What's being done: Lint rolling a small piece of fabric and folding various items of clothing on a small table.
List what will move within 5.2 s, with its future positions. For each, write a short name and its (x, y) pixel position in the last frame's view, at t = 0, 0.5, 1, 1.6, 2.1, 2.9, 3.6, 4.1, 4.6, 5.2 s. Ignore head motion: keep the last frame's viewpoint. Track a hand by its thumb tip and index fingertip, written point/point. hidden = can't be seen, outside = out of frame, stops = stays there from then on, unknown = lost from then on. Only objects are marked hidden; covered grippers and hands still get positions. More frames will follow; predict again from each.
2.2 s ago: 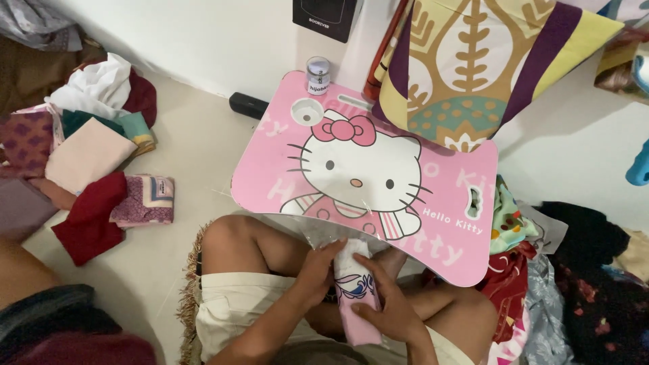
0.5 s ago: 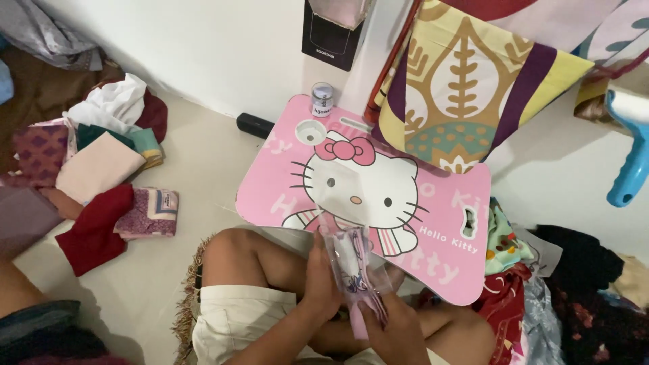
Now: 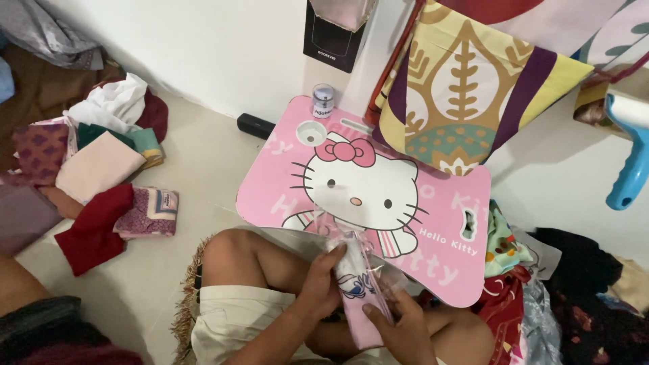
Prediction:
folded pink and white patterned scarf: (358, 291) (358, 266) (361, 268) (362, 270) (363, 267) (359, 259) (365, 253) (361, 252) (364, 251) (359, 248)
clear plastic bag with hijabku label: (355, 259) (352, 241) (358, 245) (361, 258) (368, 267) (368, 271) (373, 261) (372, 264) (374, 264) (369, 260)
left hand: (341, 248)/(353, 251) (337, 239)/(353, 236) (345, 247)/(365, 249) (367, 280)/(370, 272) (347, 252)/(367, 256) (350, 252)/(366, 257) (344, 243)/(367, 238) (336, 234)/(364, 233) (343, 238)/(365, 236) (338, 231)/(362, 229)
right hand: (368, 311)/(377, 284) (370, 310)/(382, 275) (375, 312)/(384, 278) (376, 308)/(387, 274) (375, 306)/(379, 271) (372, 308)/(378, 271) (378, 298)/(387, 261) (365, 293)/(372, 271) (393, 271)/(379, 260) (362, 295)/(375, 274)

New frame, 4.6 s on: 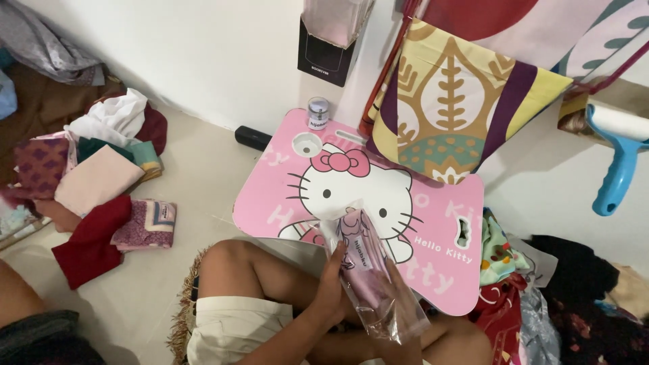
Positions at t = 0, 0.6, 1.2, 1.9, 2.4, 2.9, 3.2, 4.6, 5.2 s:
folded pink and white patterned scarf: (361, 259) (356, 255) (356, 255) (359, 255) (373, 253) (389, 241) (386, 242) (383, 248) (348, 214)
clear plastic bag with hijabku label: (371, 272) (366, 267) (363, 265) (366, 267) (381, 263) (389, 244) (385, 245) (384, 251) (354, 229)
left hand: (341, 245)/(363, 244) (336, 239)/(359, 236) (335, 237)/(355, 236) (333, 238)/(358, 234) (385, 248)/(373, 221) (423, 322)/(410, 273) (427, 327)/(413, 276) (419, 312)/(428, 286) (352, 324)/(346, 284)
right hand: (390, 279)/(376, 267) (360, 302)/(372, 280) (369, 303)/(375, 283) (360, 307)/(367, 277) (388, 308)/(396, 284) (416, 280)/(410, 276) (415, 283)/(407, 279) (425, 313)/(418, 352) (350, 296)/(336, 233)

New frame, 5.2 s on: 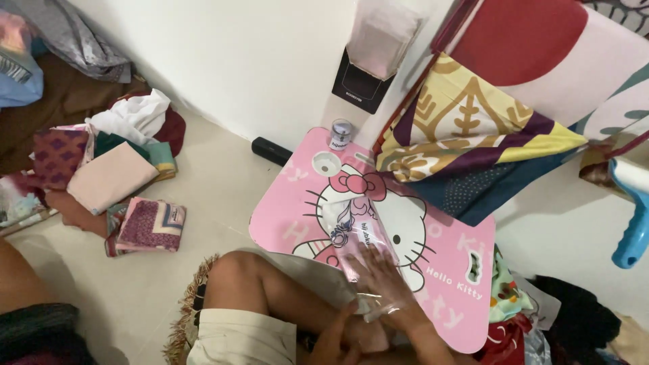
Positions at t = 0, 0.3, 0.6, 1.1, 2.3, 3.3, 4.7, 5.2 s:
folded pink and white patterned scarf: (358, 235) (355, 241) (355, 241) (360, 251) (401, 289) (386, 243) (381, 251) (378, 249)
clear plastic bag with hijabku label: (363, 251) (362, 258) (363, 255) (368, 265) (400, 285) (380, 257) (376, 265) (373, 265)
left hand: (353, 348)/(351, 307) (344, 281)/(350, 287) (349, 280)/(351, 281) (358, 294)/(363, 308) (395, 283)/(395, 239) (351, 288)/(355, 263) (334, 285)/(355, 265) (332, 285)/(349, 276)
right hand: (353, 320)/(344, 254) (360, 300)/(361, 267) (369, 298)/(366, 263) (357, 355)/(365, 349) (435, 300)/(435, 285) (392, 308)/(409, 286) (399, 318)/(388, 289) (391, 314)/(391, 297)

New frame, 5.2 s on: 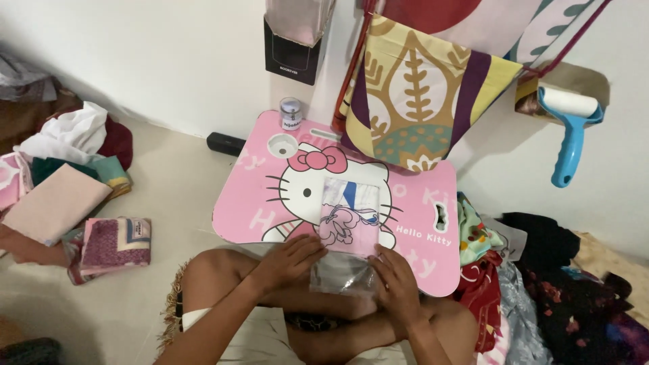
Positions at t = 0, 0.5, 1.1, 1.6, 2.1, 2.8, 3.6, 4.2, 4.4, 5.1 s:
folded pink and white patterned scarf: (350, 215) (349, 219) (348, 219) (349, 216) (346, 213) (345, 212) (345, 211) (348, 219) (352, 223) (342, 229)
clear plastic bag with hijabku label: (348, 231) (348, 232) (347, 232) (348, 229) (346, 219) (345, 214) (345, 213) (348, 220) (352, 224) (342, 229)
left hand: (312, 260)/(326, 247) (313, 259)/(321, 252) (311, 263)/(319, 253) (311, 258)/(319, 251) (310, 246)/(314, 239) (310, 240)/(308, 230) (313, 238)/(318, 233) (316, 249)/(322, 239) (320, 247)/(323, 233) (331, 188)/(330, 189)
right hand: (373, 273)/(370, 258) (377, 274)/(372, 262) (383, 277)/(374, 265) (378, 273)/(374, 261) (369, 267)/(366, 255) (370, 256)/(373, 249) (369, 249)/(365, 246) (375, 263)/(375, 252) (378, 258)/(383, 248) (377, 206)/(383, 199)

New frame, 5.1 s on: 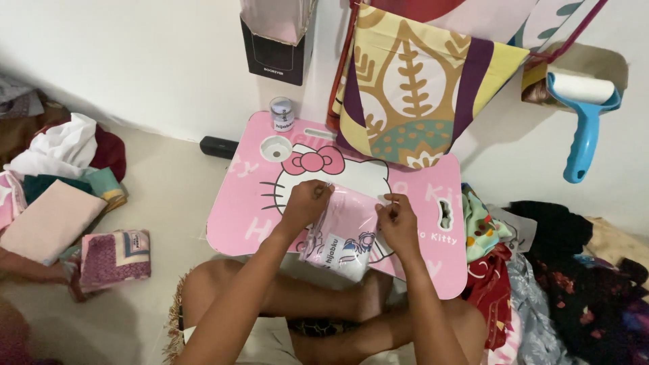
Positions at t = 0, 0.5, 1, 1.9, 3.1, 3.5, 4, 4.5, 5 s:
folded pink and white patterned scarf: (343, 231) (342, 224) (336, 218) (336, 215) (337, 216) (338, 215) stops
clear plastic bag with hijabku label: (343, 231) (342, 224) (336, 218) (336, 215) (337, 216) (338, 215) stops
left hand: (330, 190)/(329, 190) (361, 191)/(360, 186) (330, 214)/(328, 192) (332, 217)/(329, 194) (334, 219)/(330, 194) (334, 218)/(332, 192) (354, 222)/(336, 193) stops
right hand: (379, 206)/(386, 199) (375, 240)/(383, 241) (339, 215)/(345, 192) (338, 217)/(338, 195) (339, 217)/(339, 195) (338, 216)/(341, 194) (333, 218)/(339, 193) stops

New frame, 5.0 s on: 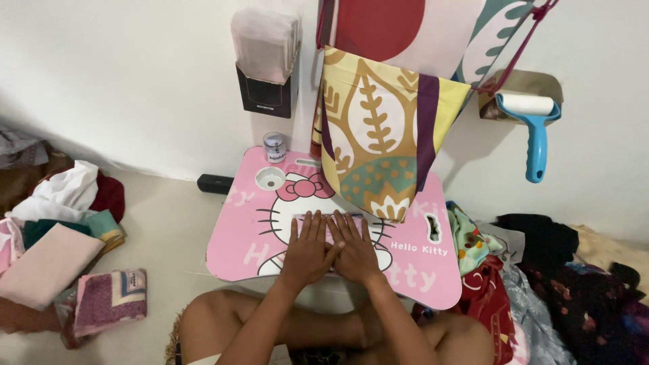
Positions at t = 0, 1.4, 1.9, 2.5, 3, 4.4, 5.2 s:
folded pink and white patterned scarf: (329, 235) (338, 247) (347, 245) (457, 309) outside outside outside
clear plastic bag with hijabku label: (329, 235) (338, 247) (347, 245) (456, 308) outside outside outside
bunch of red and light green patterned cloths: (480, 273) (480, 273) (480, 273) (480, 273) (480, 273) (480, 273) (517, 242)
left hand: (345, 245)/(324, 218) (341, 243)/(322, 221) (339, 242)/(319, 221) (377, 277)/(379, 253) (440, 301)/(438, 290) (417, 282)/(420, 254) (440, 290)/(436, 273)
right hand: (323, 243)/(329, 219) (336, 244)/(346, 211) (347, 241)/(361, 226) (395, 291)/(399, 266) outside/(505, 357) outside (556, 250)/(559, 248)

